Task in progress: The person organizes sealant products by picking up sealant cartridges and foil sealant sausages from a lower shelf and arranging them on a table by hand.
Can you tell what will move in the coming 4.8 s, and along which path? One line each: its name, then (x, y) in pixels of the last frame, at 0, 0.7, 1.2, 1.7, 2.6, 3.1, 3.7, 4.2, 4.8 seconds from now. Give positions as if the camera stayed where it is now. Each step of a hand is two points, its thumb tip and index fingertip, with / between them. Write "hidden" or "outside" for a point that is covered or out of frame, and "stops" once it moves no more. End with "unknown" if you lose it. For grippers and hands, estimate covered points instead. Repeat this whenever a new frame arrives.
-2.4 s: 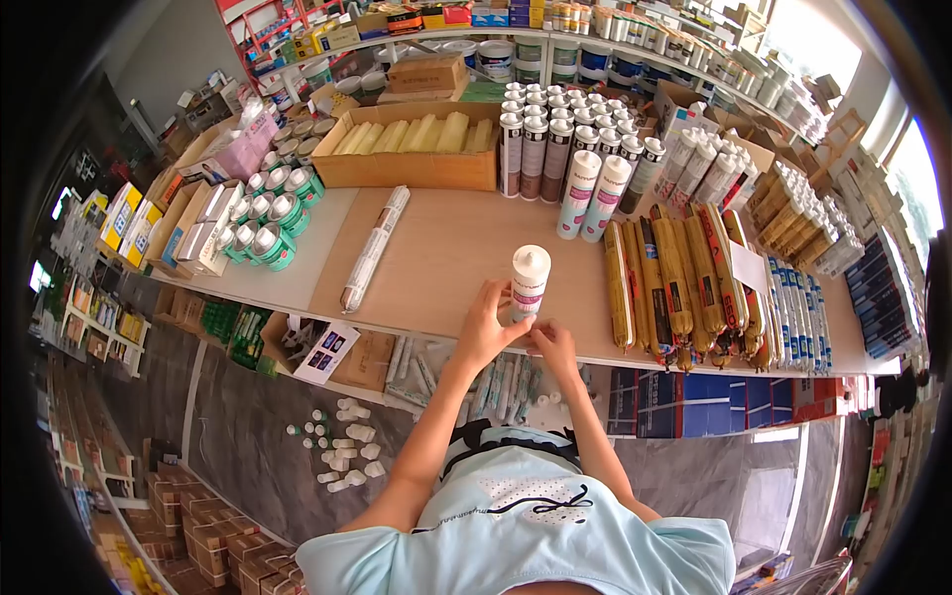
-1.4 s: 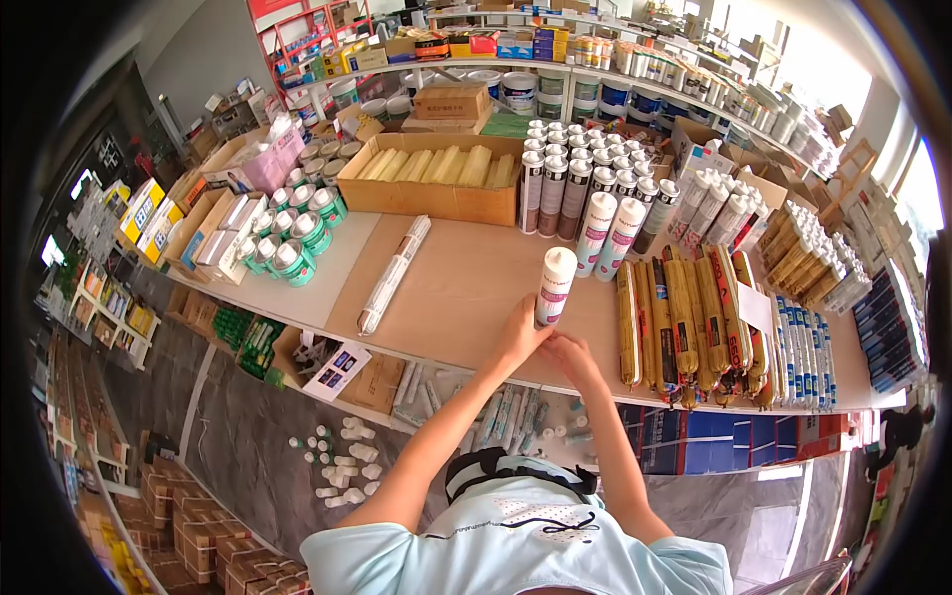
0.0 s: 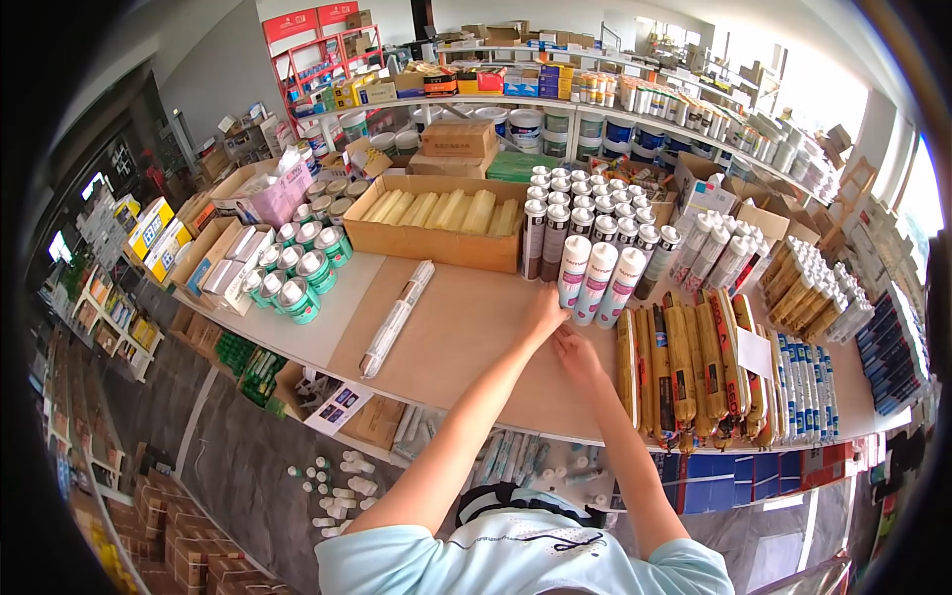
left hand: (571, 312)/(558, 292) (573, 311)/(561, 291) (573, 313)/(561, 289) (575, 316)/(558, 291) (605, 452)/(620, 442) (583, 509)/(612, 479) (576, 535)/(595, 514) (583, 524)/(597, 512) (595, 506)/(610, 493)
right hand: (561, 340)/(556, 323) (569, 338)/(565, 324) (578, 345)/(576, 333) (580, 352)/(580, 338) (626, 464)/(648, 451) (613, 525)/(637, 516) (583, 550)/(602, 540) (576, 538)/(591, 533) (583, 534)/(596, 531)

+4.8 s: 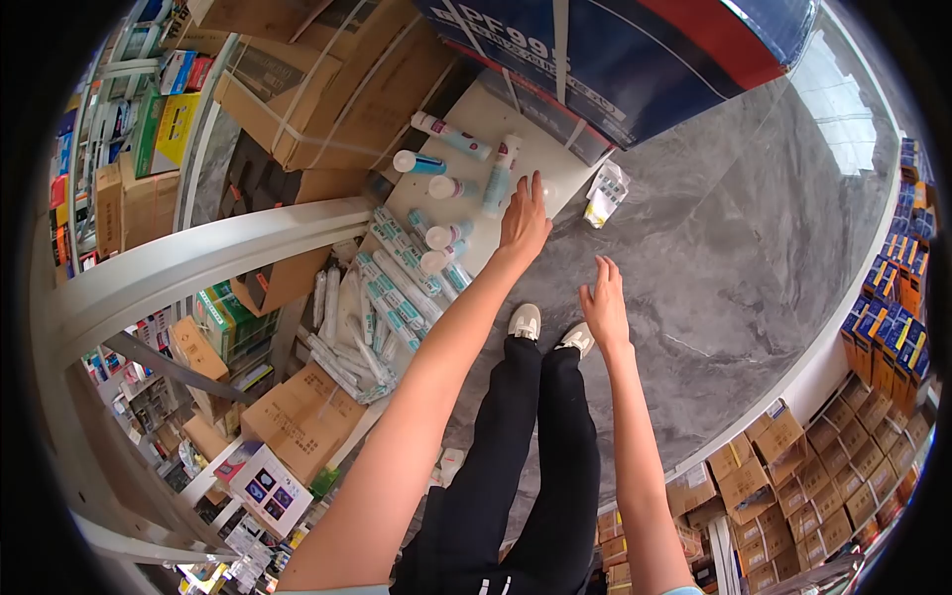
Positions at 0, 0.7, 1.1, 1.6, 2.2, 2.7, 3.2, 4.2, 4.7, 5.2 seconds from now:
white and blue sealant cartridge with pink label: (546, 192) (560, 261) (429, 551) hidden hidden hidden hidden hidden hidden hidden
left hand: (547, 220)/(537, 175) (553, 279)/(528, 247) (433, 551)/(338, 485) unknown
right hand: (586, 287)/(600, 257) (609, 325)/(624, 308) (618, 371)/(622, 330) outside unknown

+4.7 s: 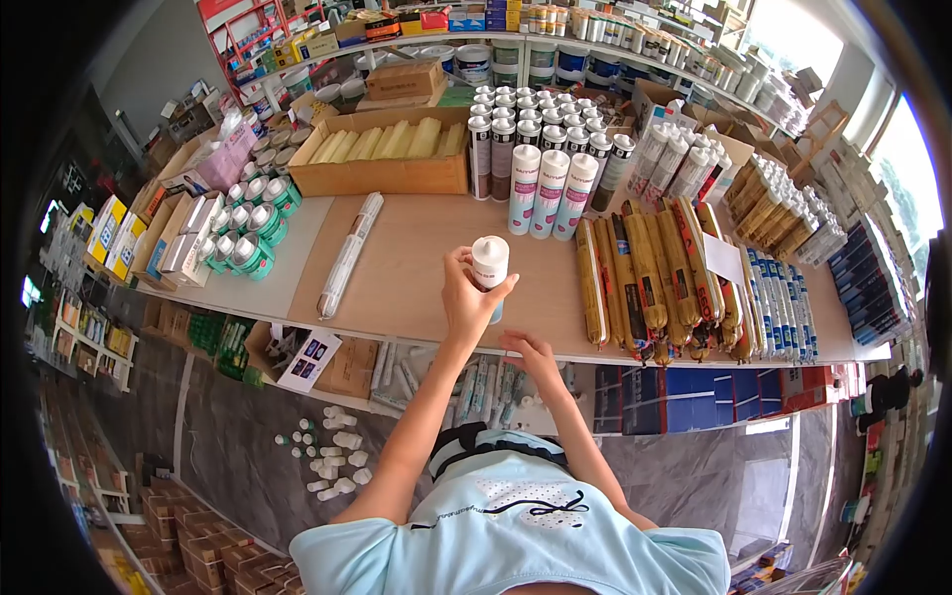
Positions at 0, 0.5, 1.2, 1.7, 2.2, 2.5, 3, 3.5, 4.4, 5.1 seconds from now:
white and blue sealant cartridge with pink label: (491, 275) (489, 277) (486, 272) (483, 231) (490, 190) stops
left hand: (513, 277)/(473, 257) (493, 318)/(480, 290) (494, 313)/(471, 282) (489, 274)/(475, 256) (498, 233)/(486, 218) (503, 226)/(491, 212) (507, 225)/(495, 212) (499, 281)/(480, 245) (530, 418)/(543, 398) (556, 476)/(564, 466)
right hand: (515, 340)/(503, 333) (509, 340)/(499, 331) (489, 319)/(495, 304) (494, 311)/(509, 291) (502, 323)/(509, 297) (502, 323)/(510, 300) (505, 321)/(510, 298) (516, 308)/(538, 267) (541, 426)/(568, 401) (573, 483)/(597, 469)

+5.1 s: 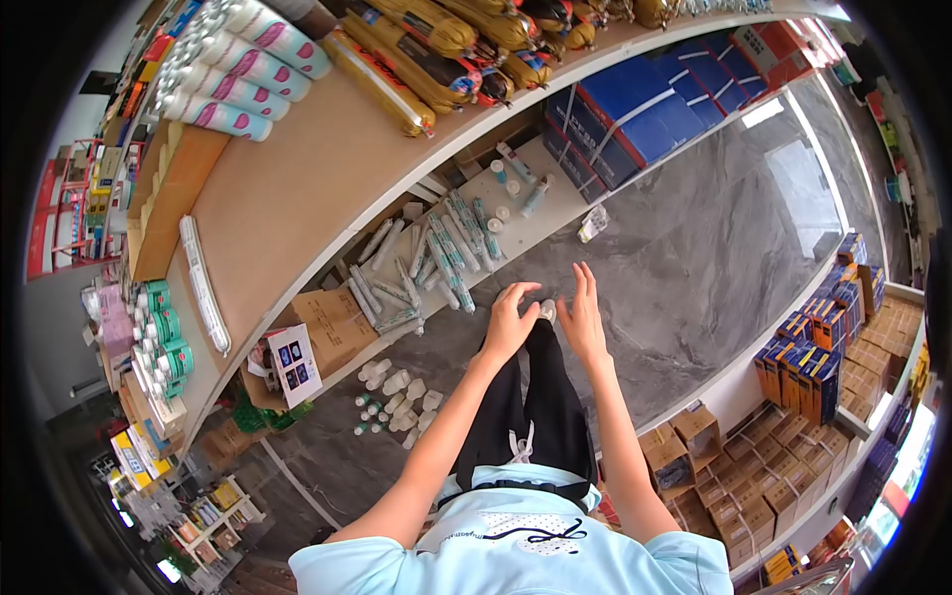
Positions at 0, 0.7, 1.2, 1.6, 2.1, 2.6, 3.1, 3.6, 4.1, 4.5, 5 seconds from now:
white and blue sealant cartridge with pink label: (495, 226) (495, 226) (495, 226) (500, 226) (525, 253) (541, 287) (544, 288) (524, 310) (433, 325) (332, 293) (247, 240)
left hand: (537, 305)/(537, 286) (503, 260)/(500, 249) (497, 236)/(490, 217) (497, 235)/(497, 220) (512, 267)/(508, 252) (525, 300)/(531, 273) (505, 318)/(511, 265) (424, 338)/(421, 262) (337, 341)/(363, 296) (297, 310)/(328, 277) (260, 243)/(238, 234)
right hand: (563, 300)/(580, 265) (528, 268)/(538, 250) (529, 287)/(536, 271) (529, 278)/(537, 265) (546, 287)/(555, 286) (575, 268)/(556, 275) (605, 270)/(583, 272) (660, 302)/(656, 277) (578, 338)/(589, 307) (447, 290)/(455, 252) (348, 252)/(343, 220)

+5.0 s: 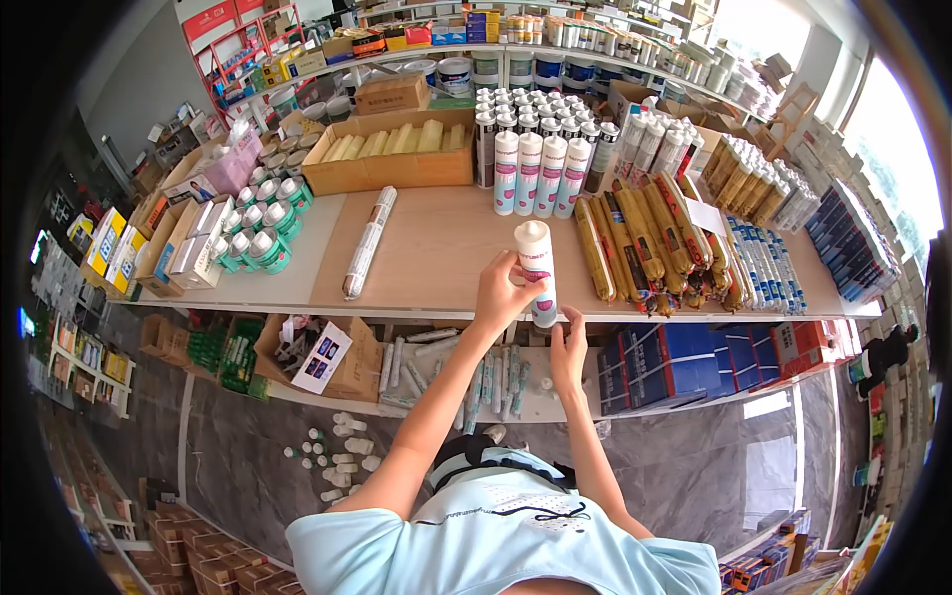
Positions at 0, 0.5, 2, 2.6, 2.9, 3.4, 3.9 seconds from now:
white and blue sealant cartridge with pink label: (538, 274) (544, 270) (562, 236) (570, 202) (577, 196) (581, 190) (581, 189)
left hand: (543, 282)/(532, 265) (548, 284)/(541, 257) (557, 273)/(545, 255) (566, 236)/(552, 222) (571, 230)/(558, 214) (575, 222)/(560, 207) (576, 221)/(561, 207)
right hand: (557, 327)/(566, 310) (557, 327)/(564, 305) (550, 294)/(567, 263) (558, 260)/(568, 233) (567, 246)/(577, 226) (571, 242)/(580, 222) (567, 238)/(576, 222)

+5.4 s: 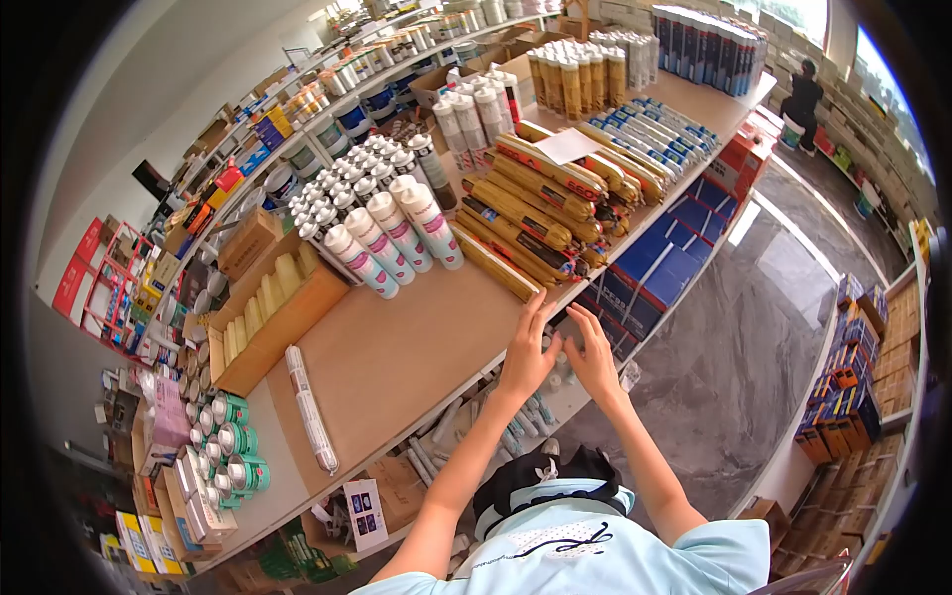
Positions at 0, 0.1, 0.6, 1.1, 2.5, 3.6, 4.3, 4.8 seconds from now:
white and blue sealant cartridge with pink label: hidden hidden (564, 373) (564, 373) (575, 391) (614, 392) (568, 373) (531, 338)
left hand: (557, 335)/(554, 303) (577, 350)/(576, 318) (600, 404)/(603, 378) (589, 401)/(588, 381) (563, 401)/(564, 391) (594, 403)/(591, 384) (543, 351)/(530, 351) (555, 365)/(528, 337)
right hand: (568, 340)/(570, 309) (587, 350)/(594, 319) (623, 393)/(640, 369) (606, 418)/(611, 401) (590, 430)/(596, 426) (654, 390)/(637, 393) (618, 369)/(602, 381) (566, 340)/(551, 361)

